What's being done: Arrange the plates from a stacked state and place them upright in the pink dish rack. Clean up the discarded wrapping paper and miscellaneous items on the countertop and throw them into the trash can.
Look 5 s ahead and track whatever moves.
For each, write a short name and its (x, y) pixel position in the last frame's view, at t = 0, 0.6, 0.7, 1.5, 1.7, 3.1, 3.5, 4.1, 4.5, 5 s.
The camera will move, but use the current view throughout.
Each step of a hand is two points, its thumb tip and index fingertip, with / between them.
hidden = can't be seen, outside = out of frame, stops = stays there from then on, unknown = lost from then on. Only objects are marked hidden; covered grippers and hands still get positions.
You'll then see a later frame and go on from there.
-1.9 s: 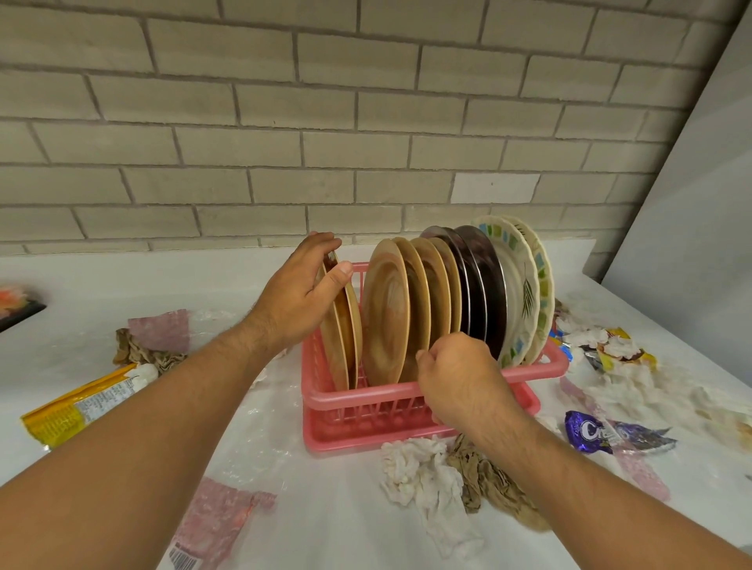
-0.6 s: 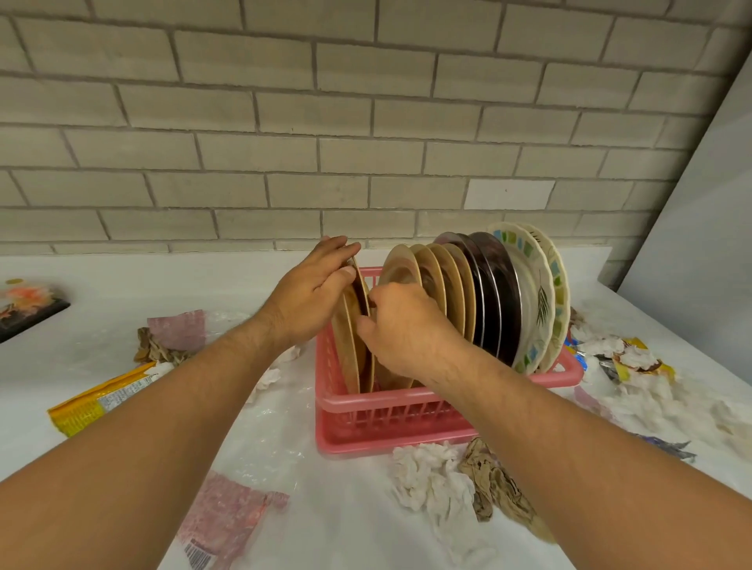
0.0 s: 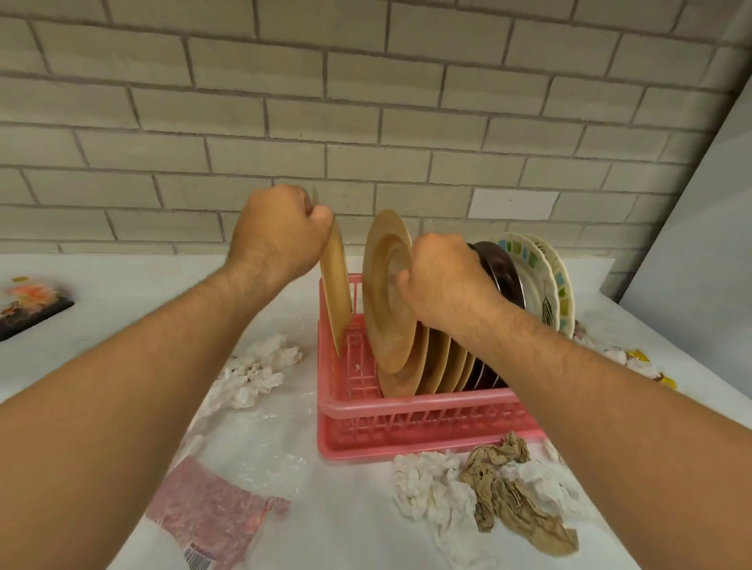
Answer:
tan plate: (335, 286) (353, 305) (360, 314) (372, 341) (375, 342) (388, 340) (385, 339) (392, 344) (396, 329) (396, 329)
tan plate: (388, 291) (387, 334) (386, 332) (404, 330) stops
left hand: (313, 206)/(306, 233) (340, 224)/(332, 251) (348, 233)/(339, 258) (397, 274)/(385, 303) (396, 285)/(384, 312) (387, 289)/(374, 321) (388, 301)/(369, 329) (394, 310)/(369, 348) (427, 300)/(406, 313) (528, 364)/(511, 348)
right hand: (407, 274)/(415, 274) (405, 328)/(408, 292) (403, 322)/(408, 287) (417, 307)/(415, 302) (425, 310)/(422, 310) (468, 335)/(460, 322) (464, 333)/(457, 316) (477, 352)/(470, 344) (504, 354)/(491, 326) (576, 397)/(559, 372)

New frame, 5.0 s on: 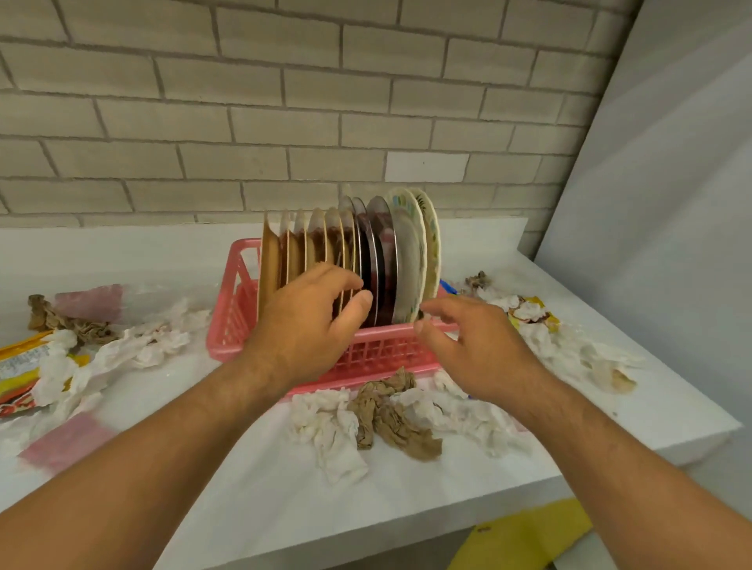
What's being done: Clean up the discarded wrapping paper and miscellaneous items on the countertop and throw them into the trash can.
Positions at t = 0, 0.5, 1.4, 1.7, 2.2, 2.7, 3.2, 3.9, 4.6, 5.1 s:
clear and red plastic wrapper: hidden hidden hidden hidden (534, 218) (572, 204) (581, 242) (590, 244) (603, 241) (578, 251)
crumpled brown and white paper scraps: (476, 282) (476, 282) (476, 282) (476, 282) (476, 282) (476, 282) (476, 282) (476, 282) (485, 271) (489, 249)
left hand: (367, 289)/(365, 281) (514, 285)/(508, 280) (487, 283)/(467, 281) (478, 290)/(475, 286) (472, 255)/(471, 260) (479, 261)/(463, 255) (460, 274)/(457, 268) (462, 258)/(464, 244) (488, 259)/(461, 266) (479, 256)/(481, 254)
right hand: (420, 319)/(416, 302) (524, 301)/(517, 296) (505, 271)/(517, 267) (519, 277)/(524, 268) (550, 242)/(536, 239) (561, 249)/(578, 256) (574, 258)/(558, 256) (541, 251)/(550, 256) (566, 236)/(572, 265) (546, 262)/(535, 259)

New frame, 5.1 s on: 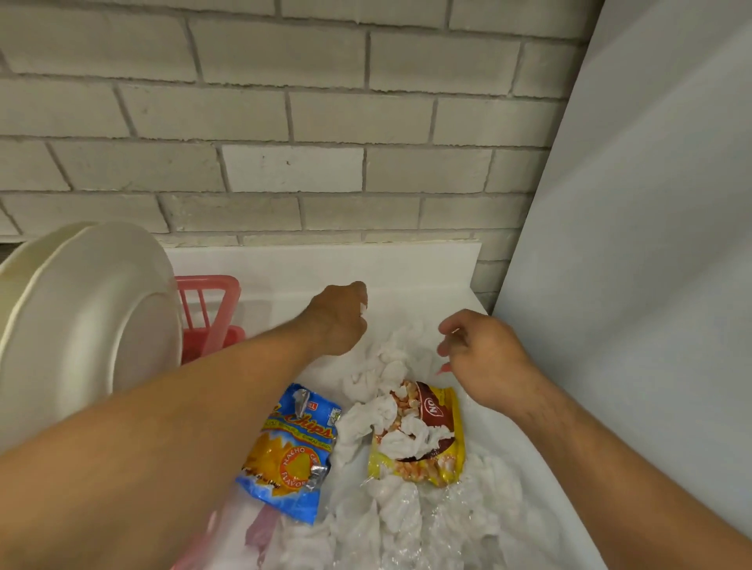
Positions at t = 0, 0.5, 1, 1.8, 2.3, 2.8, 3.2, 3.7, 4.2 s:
clear and red plastic wrapper: (448, 365) outside hidden hidden outside outside outside outside hidden
crumpled brown and white paper scraps: (363, 309) outside hidden outside outside outside outside outside hidden
left hand: (356, 316)/(362, 312) (257, 357)/(254, 369) unknown
right hand: (453, 339)/(437, 331) (380, 366)/(376, 394) unknown

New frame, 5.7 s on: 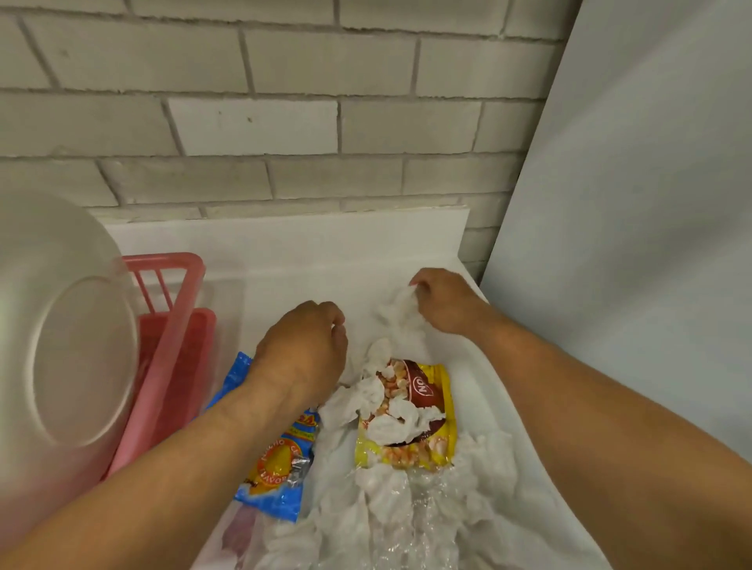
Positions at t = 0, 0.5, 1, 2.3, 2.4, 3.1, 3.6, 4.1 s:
crumpled white tissue: (401, 308) (474, 340) (475, 357) (362, 324) (364, 313) hidden hidden outside
small white tissue scrap: (376, 356) (384, 376) (339, 261) hidden hidden hidden hidden hidden
left hand: (335, 314)/(339, 310) (396, 350)/(364, 361) (308, 258)/(339, 246) (254, 318)/(282, 310) (256, 316)/(281, 313) unknown
right hand: (425, 284)/(410, 287) (480, 302)/(479, 318) (469, 311)/(458, 301) (368, 319)/(368, 321) (376, 313)/(353, 301) outside unknown

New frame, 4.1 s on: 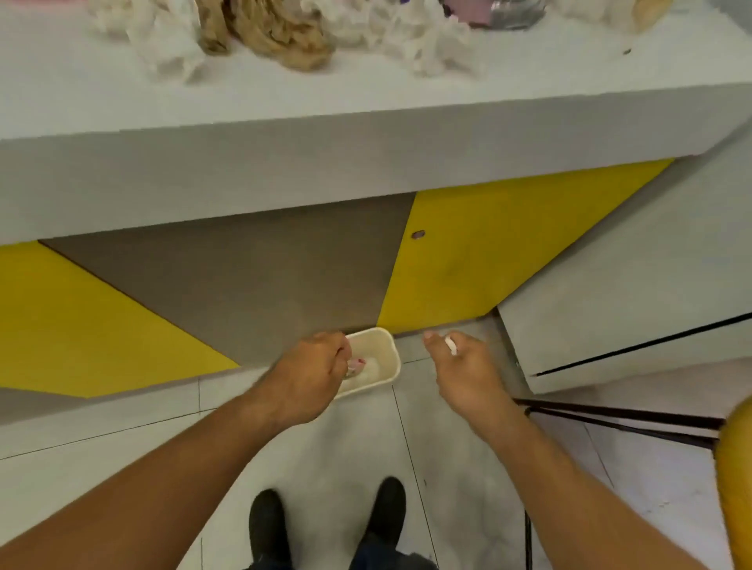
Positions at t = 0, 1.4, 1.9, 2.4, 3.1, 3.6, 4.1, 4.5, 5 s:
crumpled white tissue: (451, 346) (355, 362) stops
left hand: (345, 348)/(346, 359) (343, 324)/(345, 338) (463, 118)/(443, 157) outside outside outside outside outside outside
right hand: (427, 328)/(440, 362) (394, 326)/(387, 328) (516, 154)/(500, 174) outside outside outside outside outside outside

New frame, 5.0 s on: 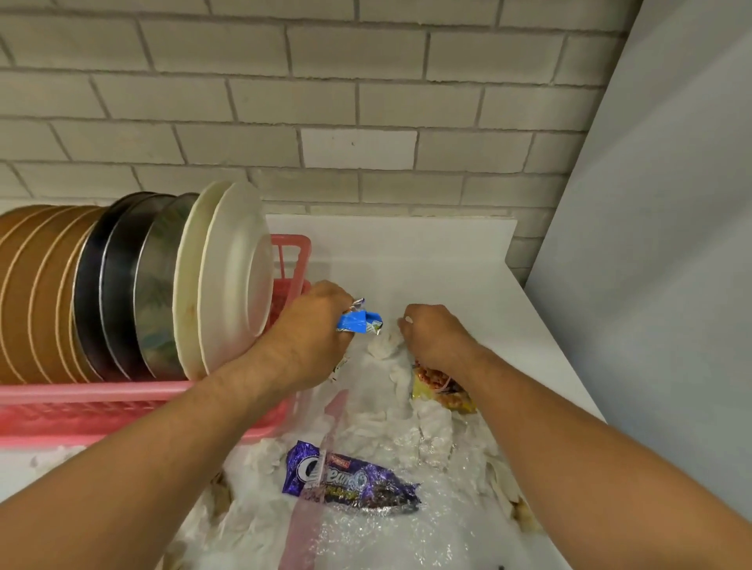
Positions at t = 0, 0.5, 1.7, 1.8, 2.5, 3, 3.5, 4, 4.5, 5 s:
blue chip bag: (357, 322) (360, 343) outside outside hidden hidden outside outside outside hidden
torn white tissue piece: (408, 319) hidden hidden hidden hidden hidden outside outside outside hidden
twisted white tissue: (384, 343) hidden hidden hidden hidden hidden outside hidden hidden hidden
left hand: (346, 318)/(347, 326) (346, 343)/(351, 353) (30, 569)/(60, 538) outside outside outside outside outside outside outside
right hand: (402, 326)/(409, 333) (380, 349)/(381, 337) (203, 567)/outside outside outside outside outside outside outside outside

